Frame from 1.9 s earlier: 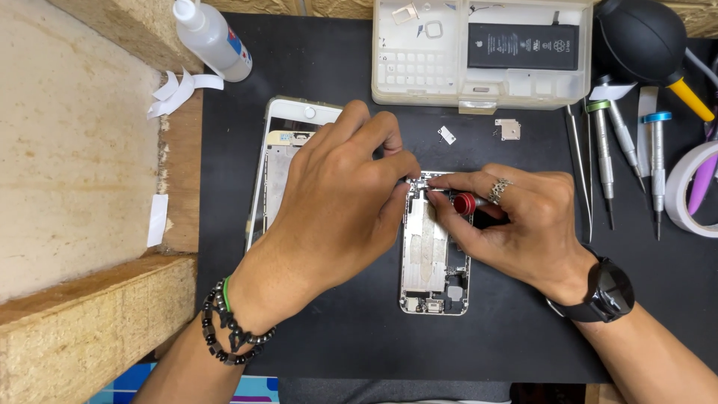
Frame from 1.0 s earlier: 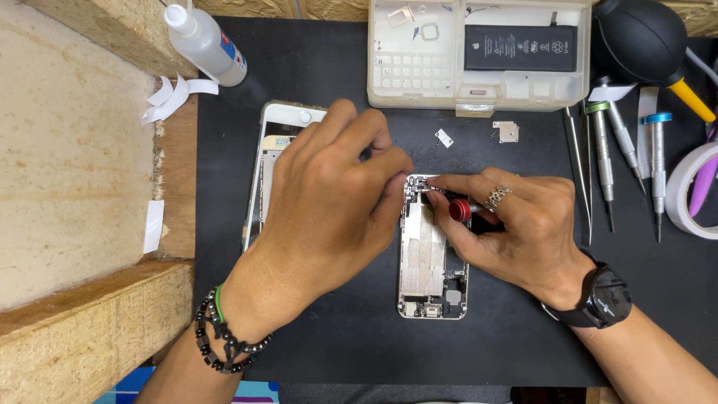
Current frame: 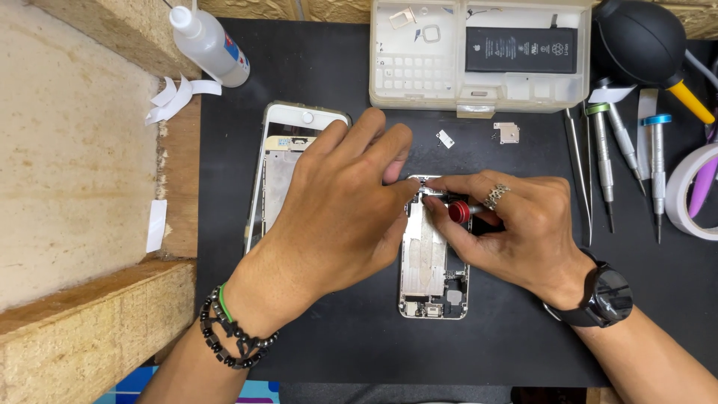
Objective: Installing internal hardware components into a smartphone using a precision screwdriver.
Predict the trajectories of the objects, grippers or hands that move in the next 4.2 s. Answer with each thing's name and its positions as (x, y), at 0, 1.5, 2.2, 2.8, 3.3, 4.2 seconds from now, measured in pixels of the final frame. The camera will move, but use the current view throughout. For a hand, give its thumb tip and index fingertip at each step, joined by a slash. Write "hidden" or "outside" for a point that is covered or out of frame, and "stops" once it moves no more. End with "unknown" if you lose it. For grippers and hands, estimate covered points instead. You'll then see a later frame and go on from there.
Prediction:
red-capped precision screwdriver: (472, 211) (473, 209) (469, 208) (519, 193) (511, 195) (474, 211)
left hand: (392, 194)/(372, 217) (386, 198)/(373, 206) (384, 196)/(367, 208) (397, 208)/(384, 218) (406, 202)/(384, 219) (390, 186)/(385, 208)
right hand: (430, 199)/(436, 186) (428, 196)/(438, 181) (426, 196)/(432, 182) (478, 174)/(482, 159) (472, 177)/(474, 163) (441, 192)/(438, 187)

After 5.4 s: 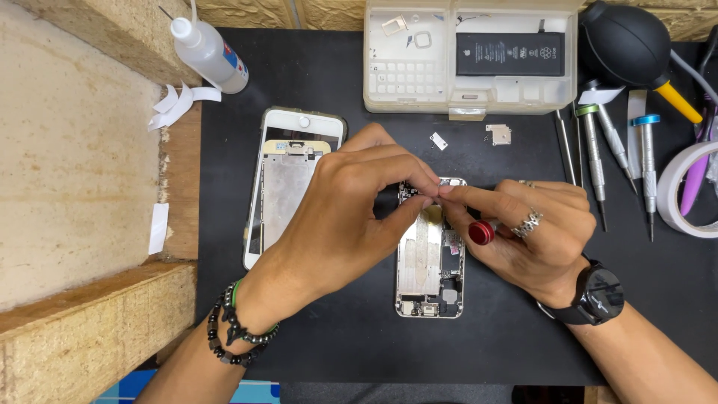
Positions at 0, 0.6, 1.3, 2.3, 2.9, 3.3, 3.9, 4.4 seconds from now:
red-capped precision screwdriver: (491, 229) (495, 228) (492, 232) (497, 228) (491, 221) (485, 218) (475, 214) (473, 215)
tiny metal phone bracket: (435, 199) (436, 198) (435, 193) (434, 185) (431, 183) (424, 184) (425, 191) (424, 189)
left hand: (431, 193)/(435, 199) (422, 189)/(442, 197) (426, 194)/(433, 196) (428, 180)/(446, 171) (425, 182)/(434, 183) (408, 176)/(409, 187) (380, 181)/(379, 213) (383, 184)/(379, 210)
right hand: (445, 188)/(447, 193) (445, 190)/(455, 194) (445, 190)/(447, 185) (437, 198)/(448, 187) (435, 192)/(447, 182) (433, 192)/(440, 184) (428, 195)/(434, 185) (428, 196)/(431, 184)

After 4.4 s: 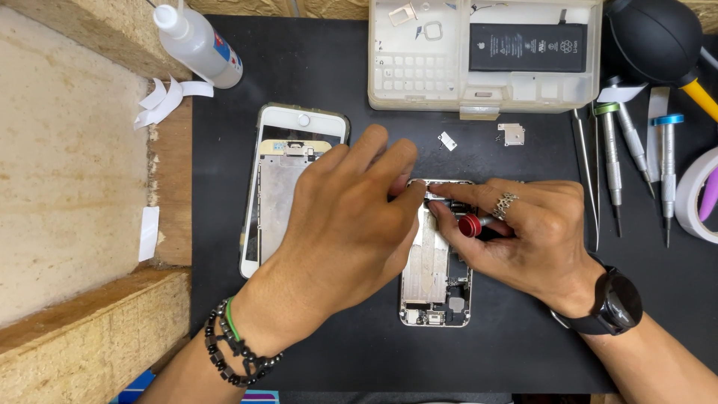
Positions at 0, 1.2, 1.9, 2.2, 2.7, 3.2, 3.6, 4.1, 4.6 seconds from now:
red-capped precision screwdriver: (482, 222) (478, 222) (478, 230) (508, 232) (503, 235) (490, 241) (481, 236) (475, 225) (472, 227)
tiny metal phone bracket: (431, 195) (424, 196) (430, 196) (444, 194) (449, 197) (441, 195) (431, 190) (421, 193) (421, 193)
left hand: (388, 190)/(383, 219) (388, 193)/(377, 214) (403, 179)/(384, 216) (435, 185)/(431, 198) (455, 208)/(451, 195) (440, 194)/(442, 199) (425, 175)/(427, 189) (405, 175)/(417, 178) (402, 178)/(407, 192)
right hand: (434, 201)/(438, 189) (431, 200)/(436, 194) (436, 202)/(443, 191) (442, 202)/(463, 179) (457, 195)/(464, 189) (443, 200)/(454, 196) (433, 202)/(443, 195) (429, 206)/(436, 191) (428, 201)/(433, 196)

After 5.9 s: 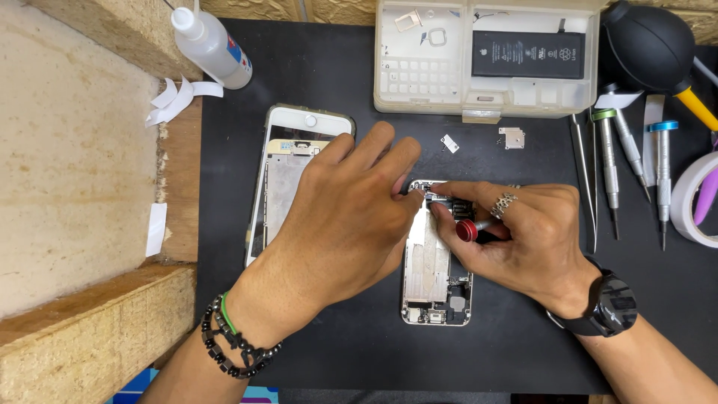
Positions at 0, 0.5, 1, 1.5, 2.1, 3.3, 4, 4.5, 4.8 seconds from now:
red-capped precision screwdriver: (479, 226) (477, 225) (477, 225) (476, 226) (496, 215) (485, 221) (494, 214) (479, 224) (479, 225)
left hand: (390, 193)/(377, 225) (390, 183)/(372, 216) (386, 186)/(371, 217) (389, 190)/(371, 223) (400, 197)/(382, 225) (397, 198)/(381, 225) (394, 195)/(379, 223) (392, 188)/(379, 209) (395, 190)/(379, 212)
right hand: (435, 203)/(440, 186) (436, 201)/(440, 192) (436, 201)/(440, 192) (434, 201)/(441, 194) (469, 192)/(458, 177) (449, 197)/(445, 187) (466, 186)/(458, 176) (433, 204)/(439, 188) (435, 203)/(440, 187)

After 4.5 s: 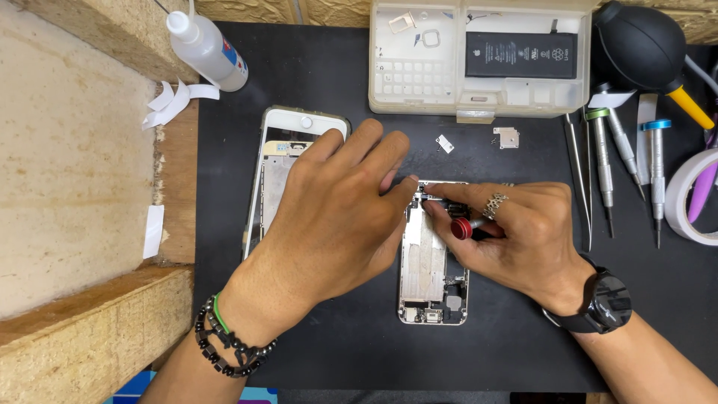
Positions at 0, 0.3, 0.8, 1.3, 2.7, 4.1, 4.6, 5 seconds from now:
red-capped precision screwdriver: (475, 224) (474, 225) (514, 210) (567, 179) (554, 167) (557, 152) (566, 138) (540, 209)
left hand: (387, 189)/(375, 210) (391, 191)/(375, 213) (374, 181)/(369, 203) (314, 107)/(357, 113) (322, 119)/(346, 126) (341, 156)/(339, 183) (345, 163)/(344, 185) (378, 186)/(363, 203)
right hand: (430, 204)/(435, 189) (431, 204)/(436, 188) (472, 181)/(476, 172) (566, 198)/(609, 156) (561, 162)/(613, 151) (551, 153)/(620, 122) (570, 141)/(635, 87) (545, 231)/(578, 124)

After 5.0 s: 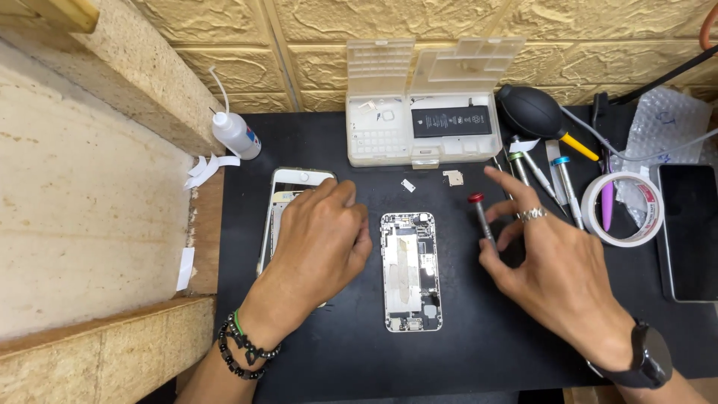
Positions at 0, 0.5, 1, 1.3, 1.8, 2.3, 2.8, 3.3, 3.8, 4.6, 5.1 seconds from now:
red-capped precision screwdriver: (487, 232) (460, 245) (452, 259) stops
green-capped precision screwdriver: (524, 180) (524, 180) (524, 180) (524, 180) (551, 186) (581, 177) (578, 185) (440, 181) (392, 167) stops
left hand: (358, 222)/(347, 237) (368, 228)/(356, 243) (371, 233)/(367, 230) (368, 228)/(366, 225) (369, 206)/(365, 205) (371, 199)/(369, 201) (364, 180)/(363, 189) (290, 150)/(283, 205) (269, 190)/(285, 229) (291, 178)/(296, 220) (291, 177)/(299, 218)
right hand: (488, 247)/(493, 166) (465, 255)/(462, 198) (546, 199)/(565, 175) (537, 202)/(546, 174) (547, 196)/(564, 152) (557, 192)/(591, 149) (555, 198)/(594, 170) (440, 190)/(485, 148) (396, 173)/(421, 137) (387, 169)/(422, 135) (386, 172)/(421, 138)

